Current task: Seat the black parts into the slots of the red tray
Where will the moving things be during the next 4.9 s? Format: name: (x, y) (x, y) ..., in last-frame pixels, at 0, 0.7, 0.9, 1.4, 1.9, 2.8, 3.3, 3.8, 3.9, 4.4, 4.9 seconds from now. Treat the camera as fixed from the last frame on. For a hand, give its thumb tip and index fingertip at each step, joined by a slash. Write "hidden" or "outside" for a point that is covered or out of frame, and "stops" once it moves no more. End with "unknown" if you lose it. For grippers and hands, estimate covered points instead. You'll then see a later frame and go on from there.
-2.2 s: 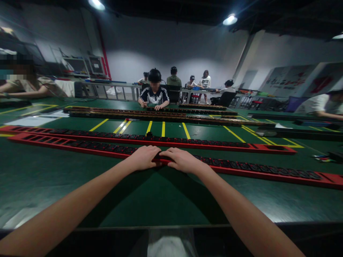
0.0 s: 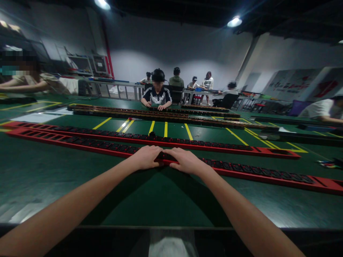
right hand: (170, 165)/(162, 150) (168, 164)/(161, 154) (167, 163)/(161, 152) (169, 164)/(163, 153) (168, 165)/(163, 154) (175, 168)/(172, 150) (180, 169)/(183, 160) (170, 167)/(169, 155) (169, 166)/(165, 152) (168, 166)/(162, 156) (168, 164)/(162, 156)

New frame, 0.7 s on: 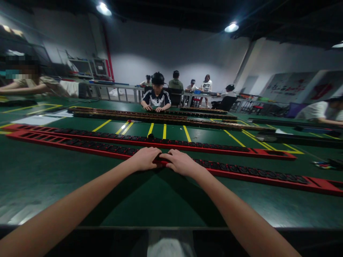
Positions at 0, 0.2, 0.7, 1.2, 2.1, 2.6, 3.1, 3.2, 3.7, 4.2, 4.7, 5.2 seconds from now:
left hand: (161, 165)/(160, 156) (160, 165)/(160, 156) (161, 165)/(161, 157) (161, 165)/(166, 150) (163, 164)/(164, 155) (164, 164)/(164, 154) (164, 166)/(165, 154) (164, 166)/(165, 155) (164, 166)/(164, 156) stops
right hand: (166, 165)/(159, 156) (166, 165)/(160, 153) (167, 166)/(162, 155) (166, 166)/(162, 156) (173, 169)/(171, 152) (178, 170)/(181, 161) (168, 169)/(168, 157) (167, 167)/(163, 154) (167, 167)/(160, 157) (167, 165)/(160, 157) (166, 166)/(160, 158) (167, 167)/(163, 156)

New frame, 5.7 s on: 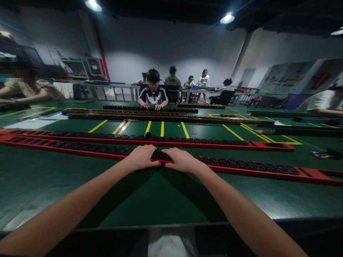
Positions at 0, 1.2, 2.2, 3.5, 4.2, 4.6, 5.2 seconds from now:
left hand: (161, 164)/(155, 154) (162, 164)/(160, 150) (163, 163)/(163, 152) (162, 165)/(162, 155) (162, 165)/(159, 157) stops
right hand: (165, 165)/(161, 152) (166, 165)/(161, 152) (172, 168)/(174, 155) (165, 167)/(158, 153) (165, 165)/(156, 157) (164, 165)/(156, 157) (163, 166)/(156, 161)

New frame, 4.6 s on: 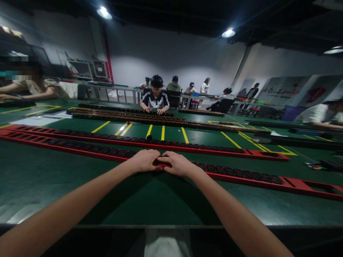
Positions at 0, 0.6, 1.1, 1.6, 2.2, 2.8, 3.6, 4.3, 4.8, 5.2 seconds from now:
left hand: (162, 168)/(159, 160) (163, 168)/(157, 161) (162, 169)/(159, 159) (166, 171)/(163, 159) (166, 169)/(164, 154) (164, 169)/(160, 160) stops
right hand: (164, 168)/(156, 160) (163, 169)/(156, 164) (170, 172)/(165, 156) (177, 176)/(177, 164) (175, 173)/(177, 164) (164, 173)/(167, 163) (164, 171)/(157, 161) stops

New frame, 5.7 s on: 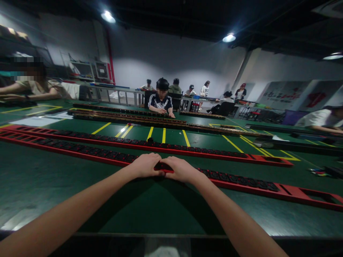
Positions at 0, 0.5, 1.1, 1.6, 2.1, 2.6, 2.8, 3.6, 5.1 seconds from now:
long red slotted tray with black parts: (162, 168) (162, 167) (162, 167) (162, 167) (162, 168) (163, 161) stops
left hand: (164, 174)/(161, 163) (164, 173)/(161, 163) (164, 174)/(161, 163) (164, 174)/(161, 163) (165, 172)/(158, 164) (163, 165)/(156, 158) (163, 165)/(156, 158) (163, 166)/(161, 155) (160, 166)/(154, 157)
right hand: (164, 175)/(158, 163) (163, 176)/(158, 162) (164, 176)/(159, 162) (165, 177)/(159, 162) (184, 181)/(182, 169) (179, 170)/(177, 160) (179, 170)/(177, 159) (174, 170)/(173, 157) (168, 168)/(167, 155)

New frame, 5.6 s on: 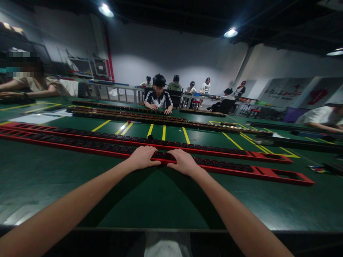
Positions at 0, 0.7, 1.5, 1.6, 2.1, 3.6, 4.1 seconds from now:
left hand: (161, 162)/(156, 153) (161, 162)/(157, 153) (161, 162)/(157, 153) (161, 162)/(157, 153) (161, 163)/(162, 152) stops

